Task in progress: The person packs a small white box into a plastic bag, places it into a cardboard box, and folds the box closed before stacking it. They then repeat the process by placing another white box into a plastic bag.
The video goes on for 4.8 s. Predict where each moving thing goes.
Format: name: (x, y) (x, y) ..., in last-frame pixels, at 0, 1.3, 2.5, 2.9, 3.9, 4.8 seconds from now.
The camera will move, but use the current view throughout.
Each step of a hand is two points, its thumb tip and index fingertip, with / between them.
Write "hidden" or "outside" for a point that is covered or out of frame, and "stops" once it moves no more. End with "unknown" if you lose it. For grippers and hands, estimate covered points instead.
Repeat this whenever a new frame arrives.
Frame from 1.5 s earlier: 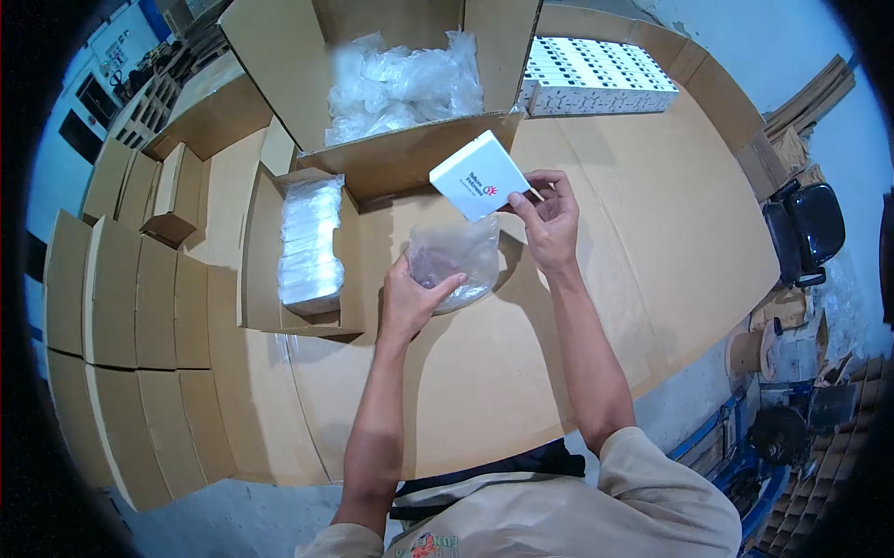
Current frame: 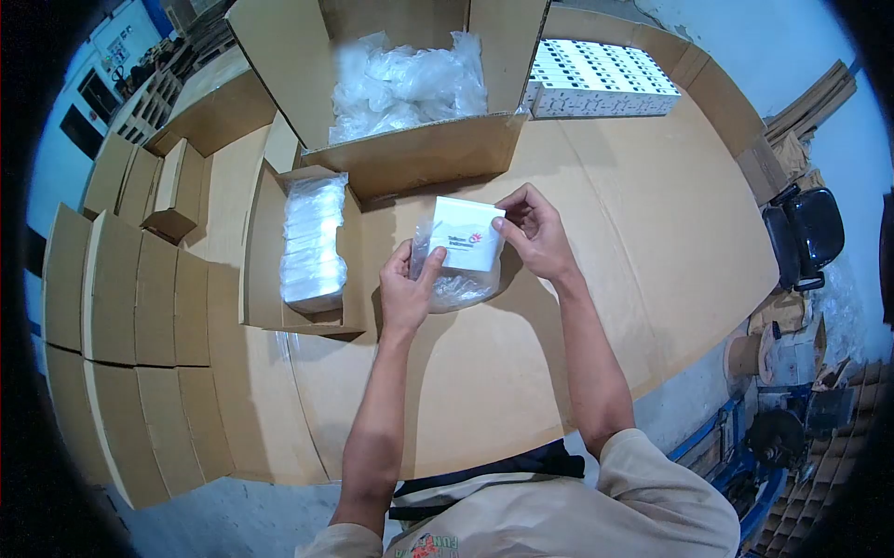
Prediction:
small white box: (467, 234) (454, 260) (450, 255) (451, 255) (454, 253) (463, 250)
clear plastic bag: (458, 276) (454, 254) (447, 248) (448, 250) (448, 248) (458, 248)
left hand: (440, 249)/(437, 242) (404, 239)/(425, 233) (435, 250)/(432, 238) (425, 241)/(421, 241) (427, 239)/(418, 238) (453, 260)/(455, 241)
right hand: (492, 223)/(499, 209) (477, 241)/(478, 235) (471, 245)/(470, 238) (474, 235)/(489, 242) (473, 254)/(464, 232) (475, 253)/(470, 233)

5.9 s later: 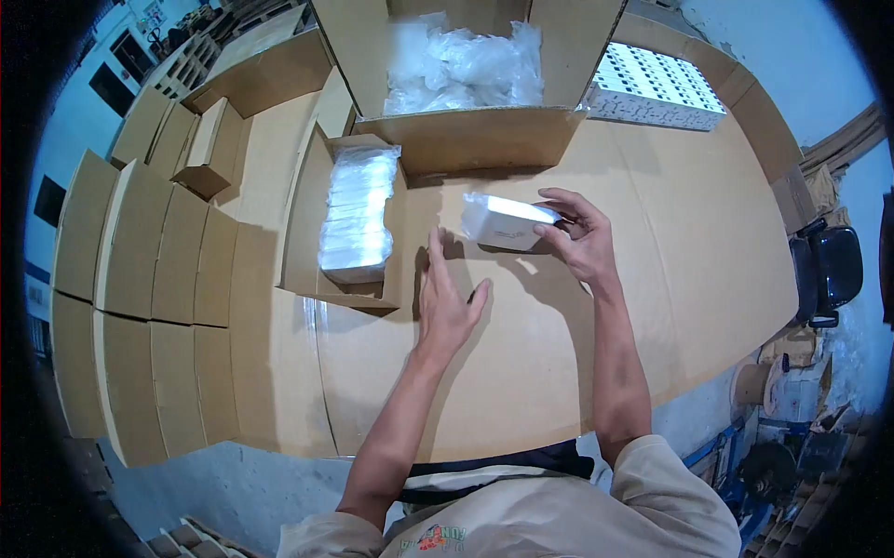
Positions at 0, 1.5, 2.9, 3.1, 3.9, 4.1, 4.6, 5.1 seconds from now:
small white box: (510, 223) (342, 289) stops
clear plastic bag: (503, 222) (340, 288) (347, 289) stops
small white box: hidden hidden hidden (612, 104) (612, 104) (616, 98) (619, 104) (624, 135)
left hand: (488, 282)/(439, 228) (457, 399)/(445, 361) (501, 276)/(493, 238) (506, 238)/(500, 204) (506, 214)/(503, 183) stops
right hand: (538, 230)/(542, 192) (385, 311)/(353, 288) (540, 221)/(529, 186) (599, 193)/(603, 152) (610, 119)/(618, 88) (617, 123)/(621, 94) (625, 117)/(625, 98) (632, 144)/(630, 123)

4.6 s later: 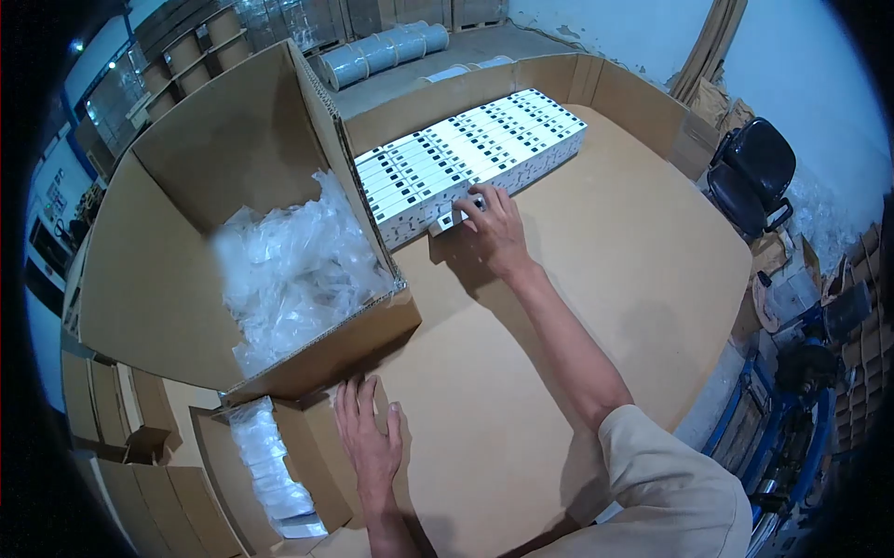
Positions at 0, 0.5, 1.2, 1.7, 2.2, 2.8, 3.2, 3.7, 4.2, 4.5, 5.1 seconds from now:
small white box: (455, 215) (468, 268) (393, 408) (373, 391) (378, 396) (382, 400) stops
left hand: (392, 411)/(372, 383) (393, 413)/(374, 387) (355, 412)/(368, 398) (366, 418)/(345, 397) (370, 418)/(350, 397) (373, 420)/(354, 402) (370, 427)/(331, 399) (275, 257)/(264, 250) (300, 234)/(290, 231) (308, 236)/(289, 226) (287, 209)/(284, 211)
right hand: (470, 223)/(458, 205) (482, 269)/(468, 249) (410, 411)/(388, 396) (410, 396)/(413, 382) (411, 397)/(416, 379) (415, 400)/(419, 381) (438, 398)/(422, 365) (446, 392)/(426, 362) stops

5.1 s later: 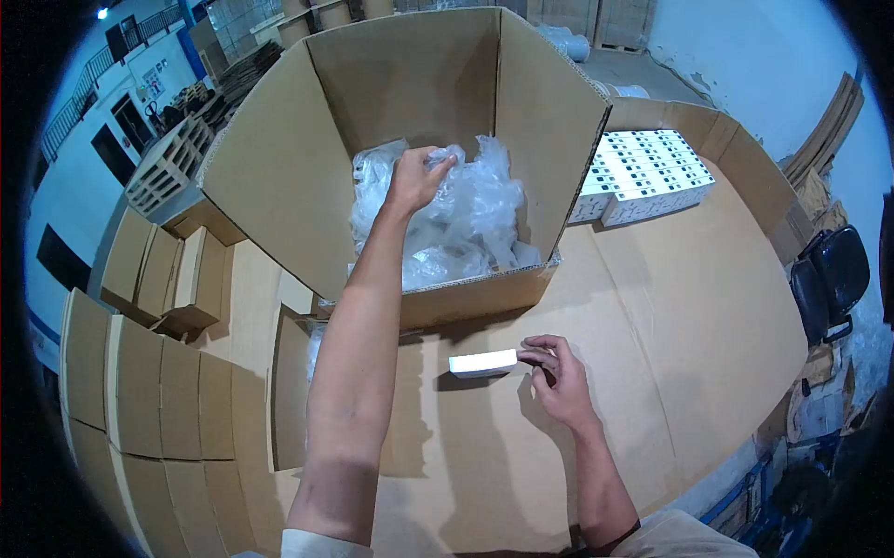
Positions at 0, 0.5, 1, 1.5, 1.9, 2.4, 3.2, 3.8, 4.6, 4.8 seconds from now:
clear plastic bag: (444, 163) (427, 129) (468, 348) (494, 432) (496, 425) (492, 412) (491, 415) (509, 431) (498, 402) (507, 410)
left hand: (454, 156)/(445, 158) (411, 134)/(401, 114) (444, 354)/(430, 320) (483, 403)/(488, 402) (468, 395)/(469, 402) (458, 391)/(459, 387) (454, 400)/(460, 394) (483, 432)/(479, 410) (477, 421)/(470, 422) (481, 429)/(475, 429)
right hand: (538, 370)/(535, 342) (539, 369)/(537, 343) (545, 377)/(550, 356) (500, 417)/(499, 395) (516, 404)/(529, 400) (532, 397)/(539, 373) (521, 400)/(528, 407) (536, 385)/(524, 399) (526, 393)/(522, 382) (528, 391)/(522, 388)

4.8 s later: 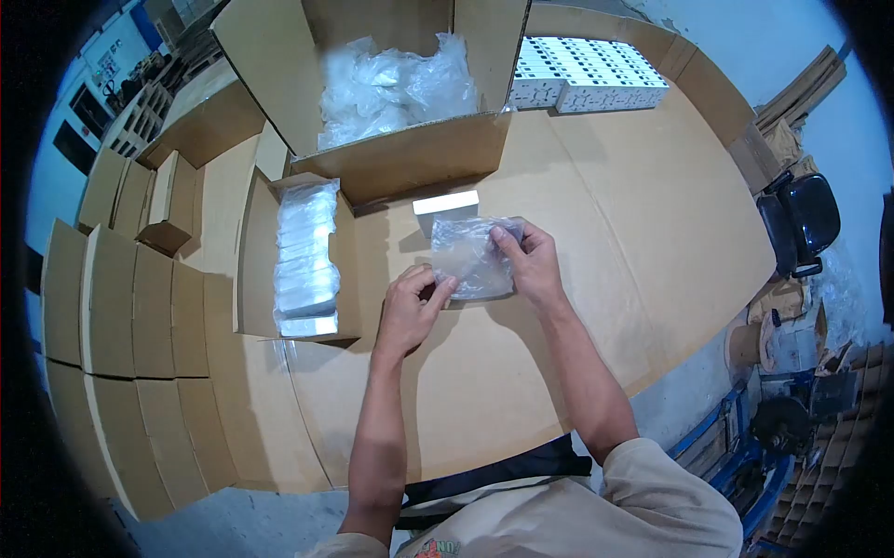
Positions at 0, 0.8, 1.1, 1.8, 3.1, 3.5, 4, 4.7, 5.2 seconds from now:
clear plastic bag: (474, 258) (449, 275) (452, 274) (460, 282) (462, 283) (462, 283) (462, 295) (457, 280) (457, 266)
left hand: (449, 281)/(444, 286) (411, 245)/(413, 242) (424, 250)/(415, 245) (469, 276)/(445, 258) (464, 278)/(444, 260) (465, 276)/(441, 261) (467, 284)/(448, 258) (472, 290)/(454, 278) (466, 283)/(449, 269)
right hand: (493, 231)/(486, 232) (476, 241)/(475, 254) (488, 235)/(483, 251) (476, 258)/(478, 237) (475, 263)/(475, 241) (476, 264)/(480, 252) (463, 285)/(458, 262) (454, 240)/(448, 231) (481, 220)/(470, 192)

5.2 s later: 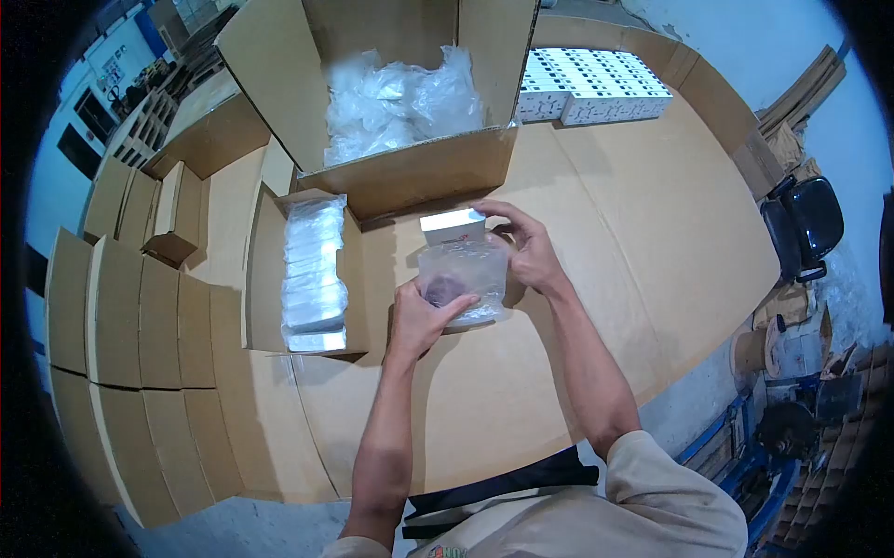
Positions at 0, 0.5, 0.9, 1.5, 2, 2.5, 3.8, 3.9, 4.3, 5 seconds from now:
small white box: (453, 226) (473, 203) (474, 208) (473, 237) (465, 245) (446, 242) (456, 275) (455, 272) (457, 262) (458, 263)
clear plastic bag: (464, 282) (463, 281) (463, 283) (461, 283) (459, 285) (453, 290) (454, 270) (454, 266) (455, 254) (455, 258)
left hand: (473, 298)/(456, 284) (472, 297)/(450, 281) (472, 296)/(451, 278) (472, 294)/(449, 272) (467, 285)/(449, 264) (418, 259)/(429, 257) (414, 250)/(437, 243) (412, 250)/(436, 245) (406, 244)/(423, 236) (435, 254)/(432, 242)
right hand: (488, 236)/(477, 209) (498, 218)/(507, 193) (510, 218)/(519, 212) (508, 225)/(515, 212) (494, 231)/(499, 216) (467, 268)/(473, 211) (476, 251)/(478, 247) (474, 245)/(475, 243) (476, 237)/(480, 209) (476, 251)/(475, 244)

